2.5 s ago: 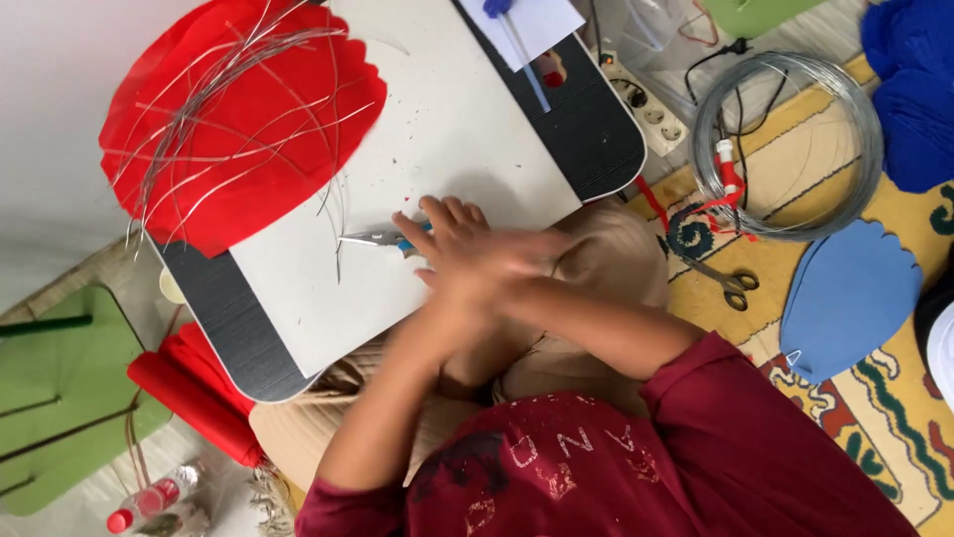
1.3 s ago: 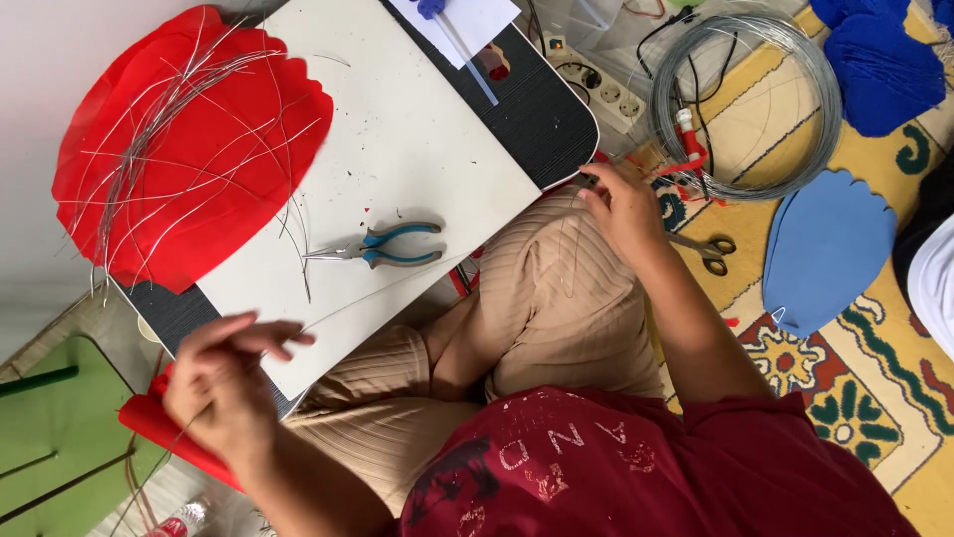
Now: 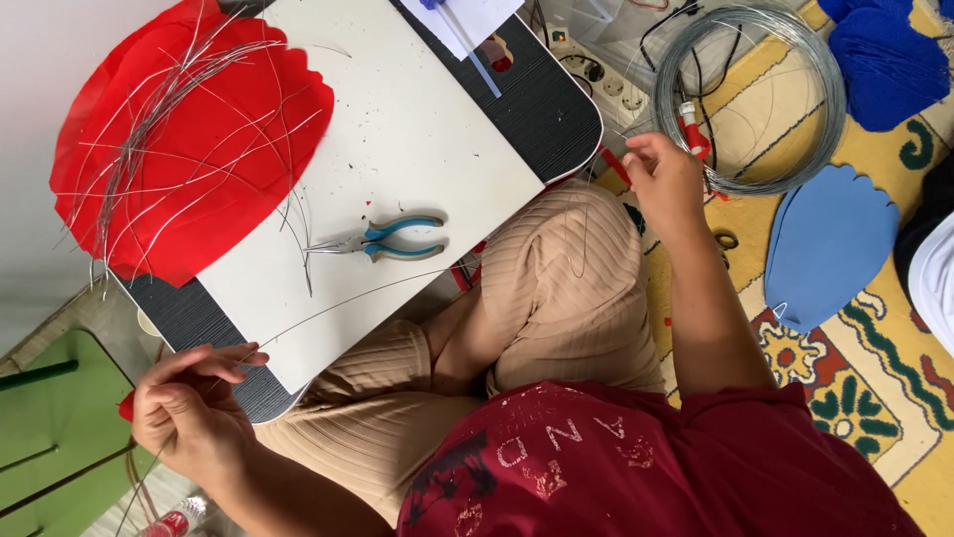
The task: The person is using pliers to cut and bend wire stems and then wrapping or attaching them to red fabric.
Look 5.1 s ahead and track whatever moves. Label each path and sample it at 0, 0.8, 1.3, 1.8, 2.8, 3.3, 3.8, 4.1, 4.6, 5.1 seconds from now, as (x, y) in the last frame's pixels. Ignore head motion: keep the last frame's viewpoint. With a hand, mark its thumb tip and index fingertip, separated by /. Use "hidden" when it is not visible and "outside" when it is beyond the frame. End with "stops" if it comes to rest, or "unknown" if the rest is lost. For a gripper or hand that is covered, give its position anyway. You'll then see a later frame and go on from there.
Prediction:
cut length of thin silver wire: (343, 301) (427, 332) (430, 329) (414, 322) (400, 311) (461, 344) (435, 366) (412, 385) (414, 406) (394, 400)
left hand: (149, 384)/(197, 353) (301, 434)/(302, 425) (329, 427)/(347, 414) (325, 417)/(339, 397) (307, 380)/(339, 369) (321, 479)/(327, 444) (153, 500)/(158, 500) (61, 505)/(153, 439) (132, 487)/(211, 451) (244, 466)/(296, 455)
right hand: (630, 163)/(628, 149) (570, 208)/(562, 214) (701, 145)/(759, 114) (695, 245)/(726, 245) (931, 45)/(870, 117) (340, 457)/(334, 443) (366, 371)/(348, 352) (486, 373)/(463, 340) (514, 318)/(523, 316) (500, 346)/(506, 348)

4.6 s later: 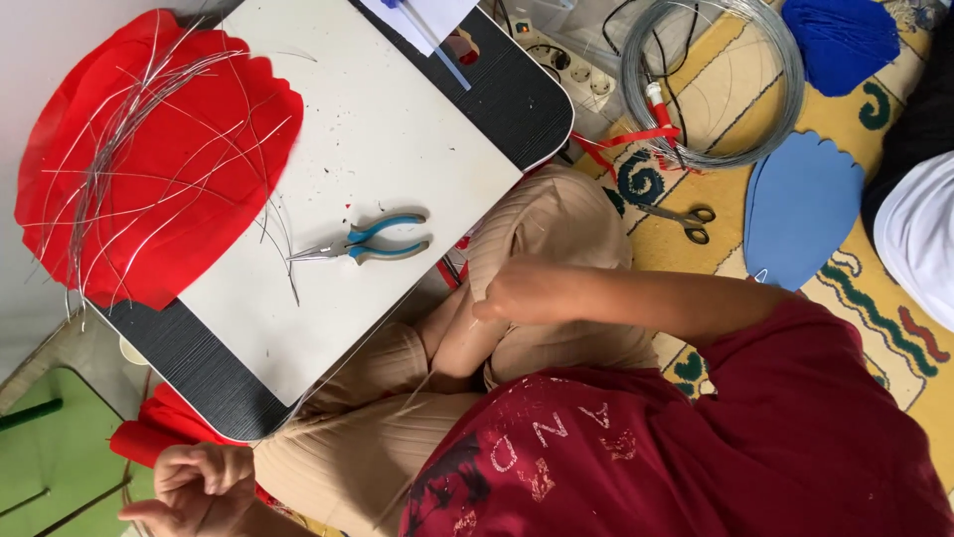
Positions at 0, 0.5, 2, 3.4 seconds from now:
cut length of thin silver wire: (402, 406) (385, 402) (411, 372) (367, 419)
long silver wire strand: hidden hidden (641, 74) (830, 74)
left hand: (119, 514)/(198, 470) (237, 482)/(289, 467) (252, 476)/(284, 450) (207, 505)/(244, 475)
right hand: (497, 309)/(506, 307) (485, 338)/(491, 341) (640, 74)/(638, 74) (827, 28)/(827, 18)

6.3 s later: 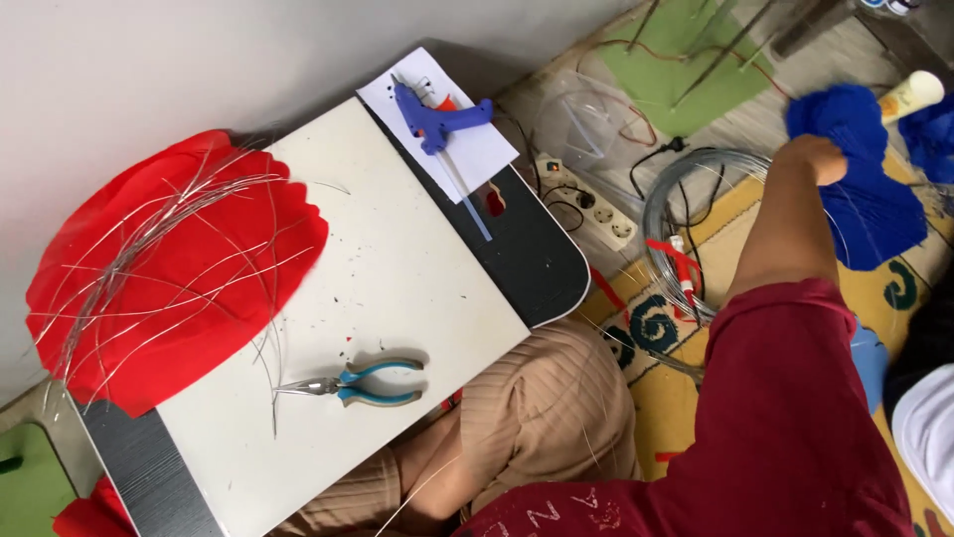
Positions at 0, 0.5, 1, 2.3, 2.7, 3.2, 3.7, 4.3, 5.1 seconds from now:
cut length of thin silver wire: hidden hidden hidden (232, 409) (263, 391) (255, 380) (241, 412) (260, 452) (270, 453)
long silver wire strand: (850, 209) hidden hidden (451, 315) (444, 303) (438, 312) (424, 326) (425, 339) (420, 333)
right hand: (797, 155)/(807, 158) (476, 217)/(462, 193) (364, 400)/(366, 406) (350, 376)/(344, 387) (300, 365)/(280, 357) (270, 388)/(269, 406) (272, 432)/(281, 451) (261, 466)/(273, 485) (272, 449)/(287, 477)

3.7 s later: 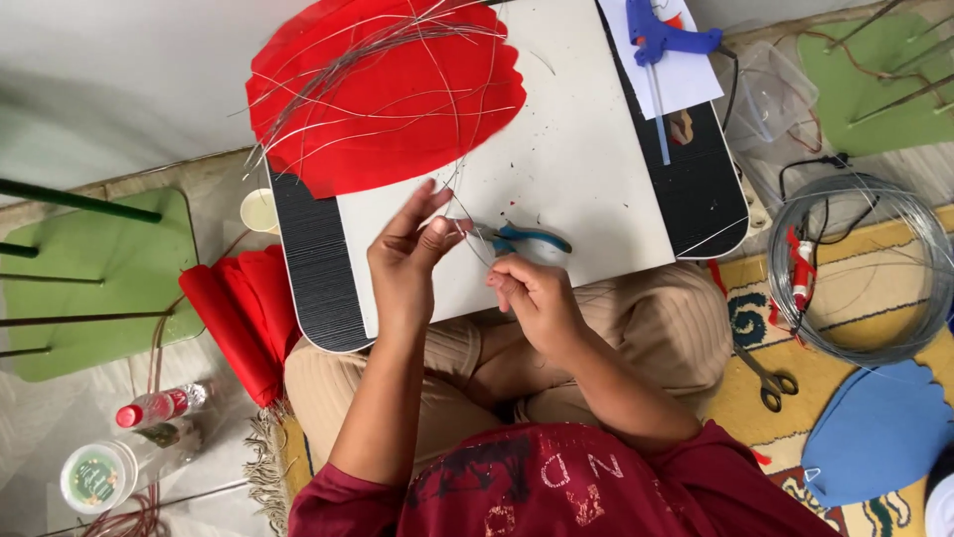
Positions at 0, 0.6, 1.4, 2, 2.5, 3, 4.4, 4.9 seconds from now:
cut length of thin silver wire: (470, 239) (473, 281) (499, 285) (494, 294) (493, 299) (489, 300) (482, 258) (484, 224)
long silver wire strand: (708, 237) (716, 249) (719, 241) stops
left hand: (442, 219)/(428, 185) (469, 256)/(464, 234) (501, 267)/(496, 254) (492, 269)/(488, 250) (489, 269)/(491, 252) (493, 271)/(494, 247) (462, 217)/(463, 213) (478, 189)/(480, 192)
right hand: (492, 269)/(489, 291) (495, 292)/(491, 314) (501, 283)/(498, 314) (500, 287)/(496, 318) (496, 287)/(487, 299) (493, 297)/(486, 309) (499, 274)/(480, 261) (505, 251)/(484, 263)

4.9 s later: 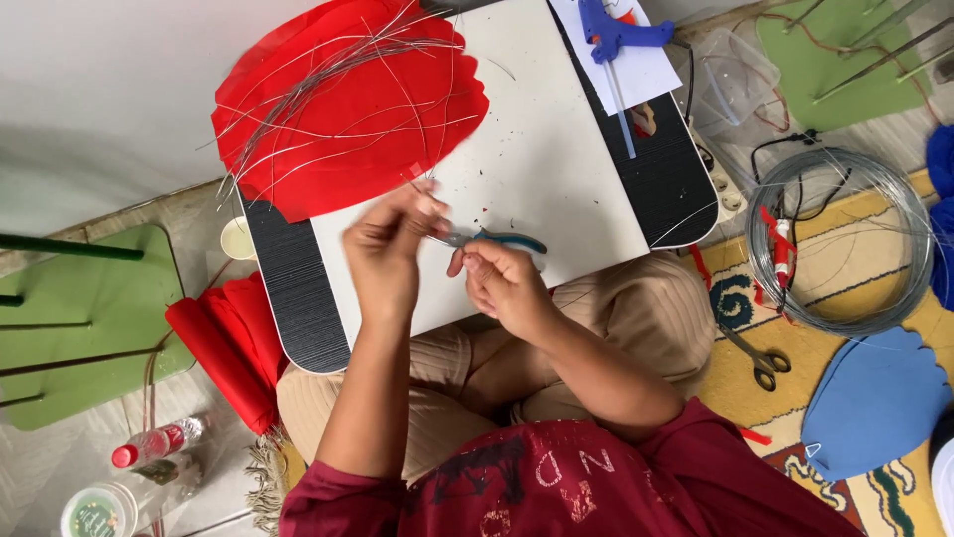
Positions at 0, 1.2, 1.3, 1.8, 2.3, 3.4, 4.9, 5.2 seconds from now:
blue-handled needle-nose pliers: (477, 243) (477, 243) (477, 243) (477, 243) (477, 243) (477, 243) (538, 257) (535, 258)
cut length of thin silver wire: (447, 231) (433, 263) (460, 255) (467, 331) (505, 392) (419, 372) (473, 248) (477, 245)
long silver wire strand: (680, 222) (692, 222) (696, 226) (691, 236) (668, 231) (645, 131) (628, 146) (629, 141)
left hand: (435, 198)/(437, 201) (349, 274)/(350, 288) (411, 370)/(411, 363) (460, 338)/(465, 358) (501, 387)/(516, 396) (469, 264)/(484, 270) (458, 267)/(472, 245) (464, 267)/(477, 245)
right hand: (474, 255)/(454, 270) (501, 239)/(499, 254) (509, 246)/(509, 258) (485, 324)/(494, 337) (529, 379)/(548, 388) (488, 231)/(471, 195) (568, 273)/(587, 294) (564, 277)/(586, 301)

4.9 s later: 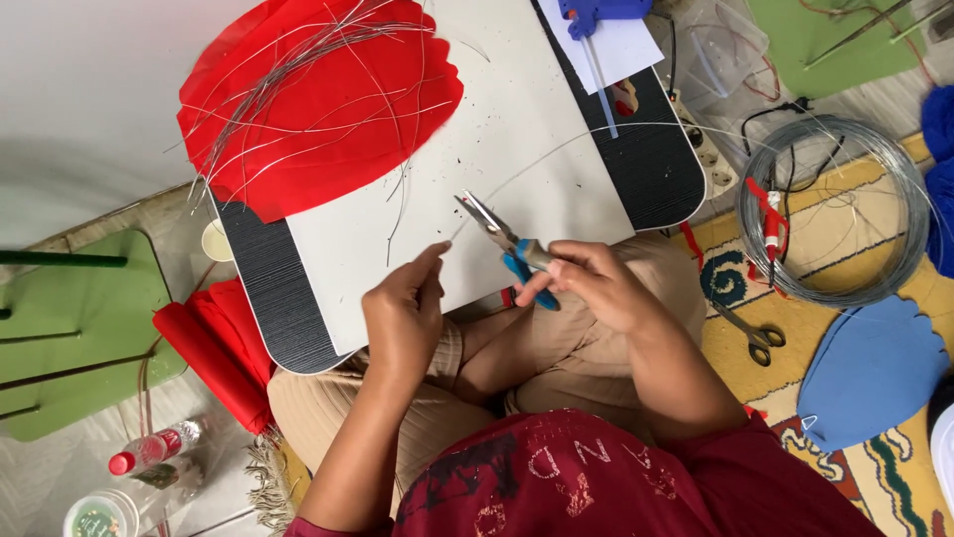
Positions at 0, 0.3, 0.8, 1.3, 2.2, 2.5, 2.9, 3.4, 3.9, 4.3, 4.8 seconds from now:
blue-handled needle-nose pliers: (516, 251) (513, 251) (504, 251) (499, 254) (471, 195) (468, 186) (475, 189) (473, 206) (480, 211) (487, 212) (501, 232)
cut length of thin silver wire: (446, 246) (450, 244) (458, 251) (457, 251) hidden hidden hidden hidden hidden hidden (348, 326)
long silver wire strand: (596, 130) (597, 125) (599, 124) (599, 122) (571, 88) (570, 80) (576, 89) (589, 113) (591, 106) (596, 110) (610, 120)
left hand: (432, 267)/(445, 244) (438, 266)/(450, 243) (449, 264)/(461, 241) (444, 268)/(461, 246) (435, 207)/(446, 188) (433, 208)/(441, 186) (434, 209)/(443, 188) (432, 221)/(448, 197) (430, 223)/(444, 203) (428, 226)/(449, 205) (418, 247)/(464, 226)
right hand: (545, 266)/(565, 286) (541, 270)/(565, 292) (527, 262)/(527, 286) (504, 274)/(499, 274) (448, 223)/(465, 227) (454, 215)/(469, 217) (452, 210)/(472, 195) (453, 236)/(466, 237) (475, 236)/(476, 229) (485, 239)/(489, 234) (507, 266)/(486, 250)

